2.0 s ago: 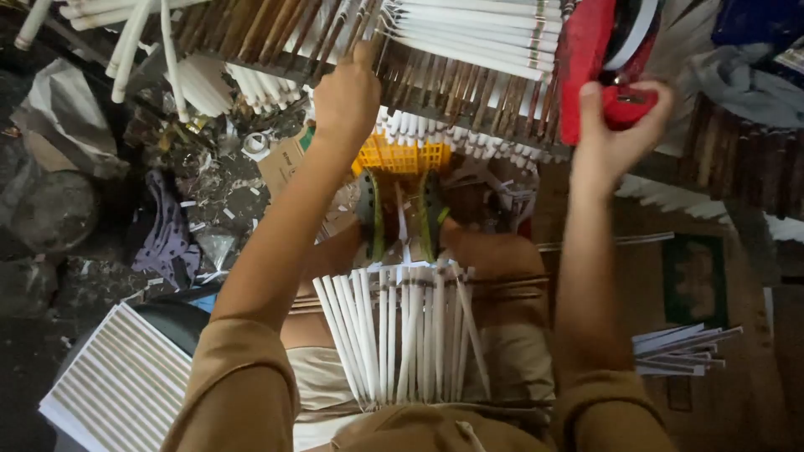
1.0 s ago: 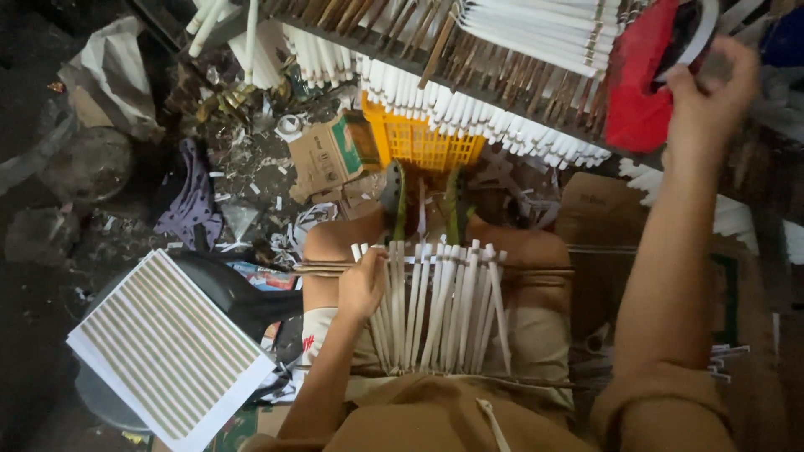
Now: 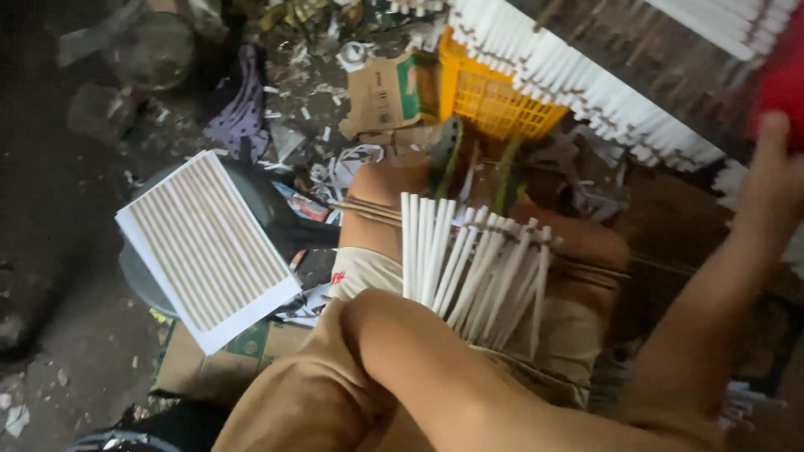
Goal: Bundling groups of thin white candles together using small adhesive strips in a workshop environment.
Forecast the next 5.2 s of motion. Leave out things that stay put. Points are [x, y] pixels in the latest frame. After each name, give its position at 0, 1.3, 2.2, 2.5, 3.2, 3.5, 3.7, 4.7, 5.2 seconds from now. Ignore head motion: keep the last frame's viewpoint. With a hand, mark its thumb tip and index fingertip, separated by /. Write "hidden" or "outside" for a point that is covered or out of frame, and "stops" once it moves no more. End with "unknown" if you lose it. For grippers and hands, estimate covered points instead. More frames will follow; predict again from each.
thin white candle: hidden [449, 239] [459, 258] [461, 258] [447, 262] [461, 270] [463, 276] hidden hidden
small gold and white adhesive strip: hidden [502, 217] [477, 226] [476, 229] [463, 233] hidden hidden hidden hidden
small gold and white adhesive strip: hidden hidden hidden hidden hidden hidden hidden [518, 211] [484, 220]
left hand: outside [447, 247]/[451, 245] [483, 243]/[474, 227] [482, 245]/[480, 245] [477, 255]/[470, 231] [472, 247]/[493, 230] [467, 230]/[474, 211] [442, 254]/[443, 254] [446, 258]/[442, 214]
right hand: [776, 117]/[801, 118] [510, 223]/[512, 226] [480, 228]/[487, 227] [478, 229]/[488, 229] [472, 232]/[481, 238] [457, 239]/[483, 201] [464, 233]/[527, 169] [527, 220]/[526, 210] [493, 225]/[500, 218]

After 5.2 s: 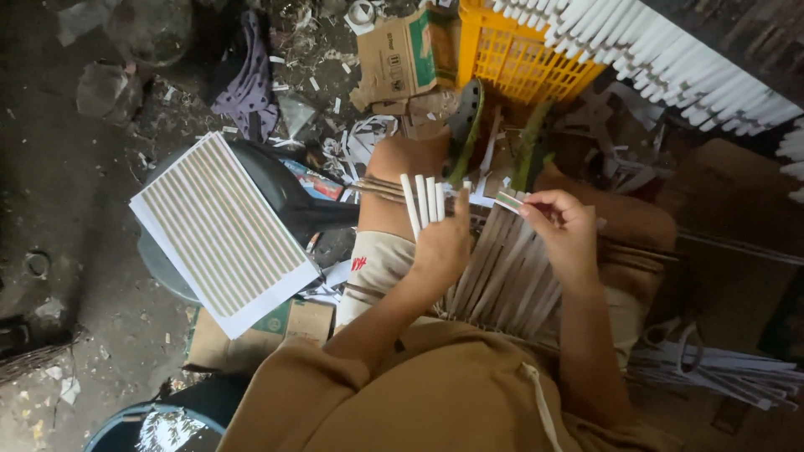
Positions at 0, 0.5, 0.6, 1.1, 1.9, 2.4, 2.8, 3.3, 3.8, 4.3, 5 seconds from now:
thin white candle: [460, 226] [491, 232] [487, 233] [454, 253] [476, 251] [476, 251] hidden hidden hidden hidden hidden
thin white candle: hidden hidden hidden hidden [454, 239] [455, 239] [455, 243] [456, 244] [456, 245] [475, 194] [475, 194]
small gold and white adhesive strip: [509, 201] [506, 211] [504, 213] [476, 224] hidden hidden hidden hidden hidden hidden hidden
left hand: [466, 241]/[461, 194] [494, 237]/[498, 210] [495, 233]/[496, 216] [493, 250]/[488, 224] [459, 216]/[460, 215] [459, 218]/[460, 213] [460, 219]/[460, 210] [457, 220]/[462, 211] [457, 219]/[462, 215] [479, 218]/[508, 209] [469, 218]/[490, 220]
right hand: [519, 207]/[526, 199] [506, 210]/[511, 202] [502, 215]/[508, 204] [480, 227]/[485, 216] outside outside outside outside outside [487, 255]/[487, 264] [488, 249]/[503, 261]

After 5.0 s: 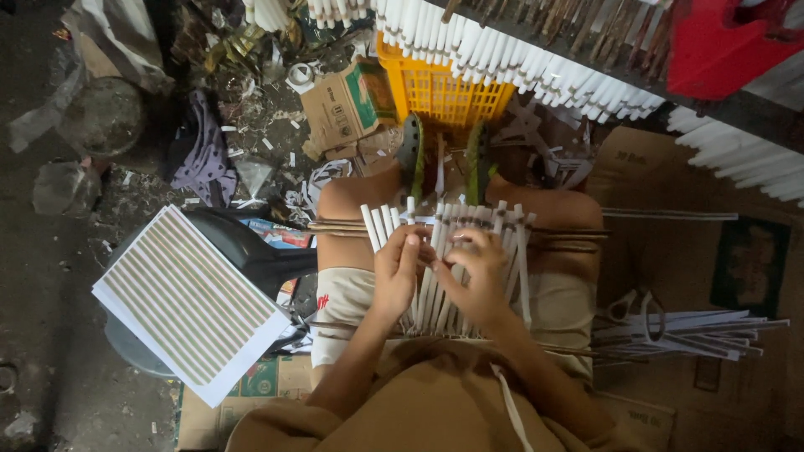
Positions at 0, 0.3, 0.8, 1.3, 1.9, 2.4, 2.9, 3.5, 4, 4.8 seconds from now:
thin white candle: [411, 213] [411, 213] [413, 232] [420, 237] [423, 235] [411, 267] [414, 271] hidden hidden hidden
thin white candle: [389, 229] [389, 229] [389, 229] [389, 229] [389, 229] [389, 229] [398, 248] [407, 268] [416, 252] [418, 259]
small gold and white adhesive strip: [430, 254] [433, 248] [485, 225] [442, 213] [431, 219] [413, 241] hidden hidden hidden hidden
small gold and white adhesive strip: hidden hidden hidden hidden hidden hidden hidden [407, 235] [443, 220] [438, 222]
left hand: [410, 235]/[430, 233] [410, 234]/[427, 224] [423, 263]/[414, 243] [426, 253]/[415, 216] [429, 241]/[424, 226] [421, 250]/[421, 236] [385, 218]/[397, 194] [375, 228]/[389, 211] [427, 256]/[411, 222] [419, 250]/[414, 211]
right hand: [433, 260]/[450, 268] [447, 251]/[447, 244] [494, 230]/[495, 232] [453, 212]/[458, 209] [431, 224]/[436, 217] [419, 239]/[431, 238] [422, 246]/[443, 186] [411, 239]/[416, 239] [451, 219]/[447, 217] [447, 225]/[450, 220]

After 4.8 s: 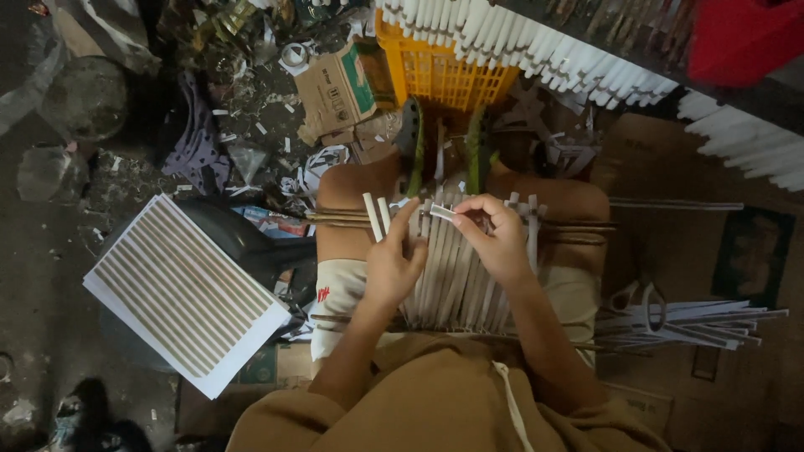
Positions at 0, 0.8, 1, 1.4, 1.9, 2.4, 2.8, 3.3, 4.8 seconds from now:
thin white candle: [421, 251] [424, 242] [425, 239] [437, 236] [426, 260] [422, 258] [422, 258] hidden hidden
thin white candle: [386, 223] [386, 223] [386, 223] [386, 223] [386, 223] [386, 223] [398, 254] hidden [392, 240]
thin white candle: [373, 220] [373, 220] [373, 220] [373, 220] [373, 220] [388, 248] [390, 250] hidden [381, 236]
small gold and white adhesive strip: [442, 213] [448, 210] [446, 219] [441, 224] [432, 238] hidden hidden hidden hidden
left hand: [422, 241]/[417, 202] [437, 246]/[417, 209] [443, 243]/[429, 220] [441, 243]/[431, 226] [438, 255]/[440, 236] [378, 216]/[388, 231] [390, 220]/[396, 241] [432, 219]/[441, 183] [474, 247]/[472, 221]
right hand: [451, 216]/[454, 211] [461, 215]/[463, 207] [455, 224]/[461, 214] [437, 229]/[441, 220] [429, 243]/[434, 224] [590, 149]/[630, 108] outside [488, 241]/[483, 251] [484, 241]/[488, 231]

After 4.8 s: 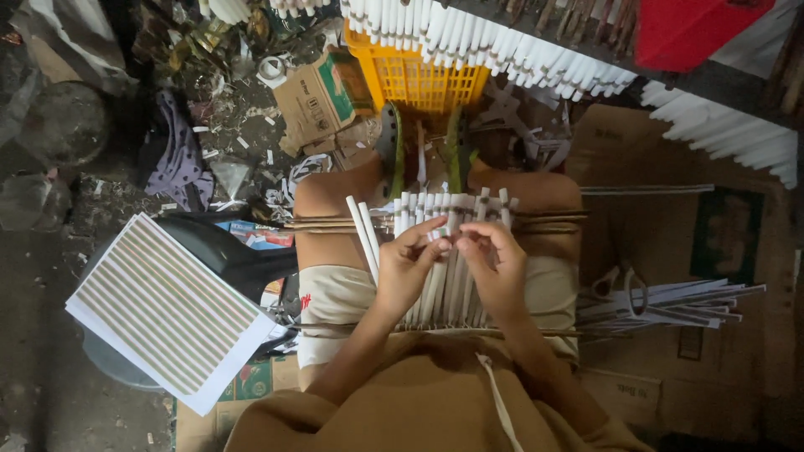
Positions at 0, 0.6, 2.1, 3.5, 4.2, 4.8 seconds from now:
scissors: [622, 284] [622, 284] [606, 258] [559, 247] [606, 277] [606, 277]
small gold and white adhesive strip: [440, 234] [453, 250] [465, 244] [450, 256] [467, 219] hidden
left hand: [449, 243]/[446, 217] [459, 259]/[460, 253] [465, 253]/[471, 253] [452, 273]/[459, 276] [473, 226]/[489, 214] [397, 210]/[417, 203]
right hand: [457, 236]/[461, 226] [461, 242]/[461, 240] [585, 305]/[595, 266] [544, 273]/[555, 228] [521, 249]/[507, 242] [713, 79]/[686, 103]

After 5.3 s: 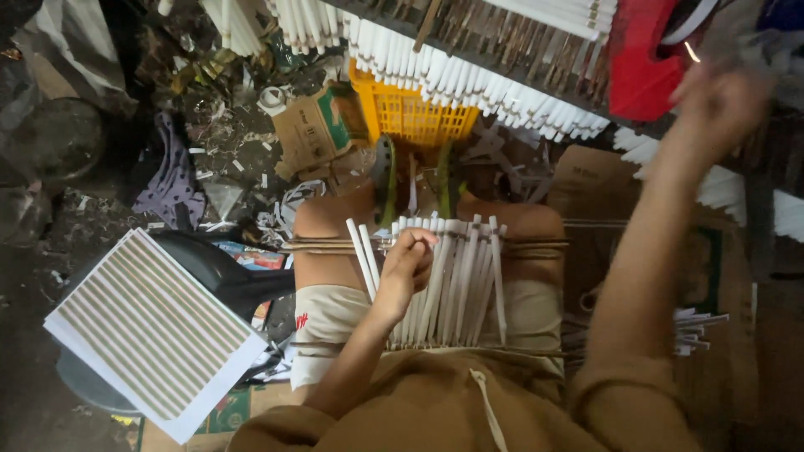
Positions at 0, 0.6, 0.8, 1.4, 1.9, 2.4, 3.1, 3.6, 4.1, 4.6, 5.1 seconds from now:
thin white candle: [371, 260] [371, 260] [371, 260] [371, 260] [376, 290] [381, 260] [398, 255] [384, 286] [384, 287] [383, 288] hidden
small gold and white adhesive strip: hidden hidden hidden hidden [420, 236] [423, 239] [406, 242] [384, 252] hidden hidden hidden
left hand: [422, 243]/[435, 244] [434, 253]/[438, 247] [433, 250]/[436, 246] [411, 243]/[430, 227] [381, 238]/[384, 230] [394, 261]/[371, 233] [407, 251]/[391, 232] [395, 266]/[392, 252] [315, 244]/[319, 227] [322, 244]/[347, 229] [398, 267]/[389, 241]
right hand: [705, 71]/[692, 95] [709, 26]/[703, 38] [682, 90]/[762, 73] [417, 265]/[428, 276] [427, 245]/[427, 245] [429, 243]/[431, 245] [405, 239]/[411, 234] [388, 255]/[398, 254] [350, 268]/[347, 211] [368, 262]/[361, 233] [435, 219]/[434, 209]

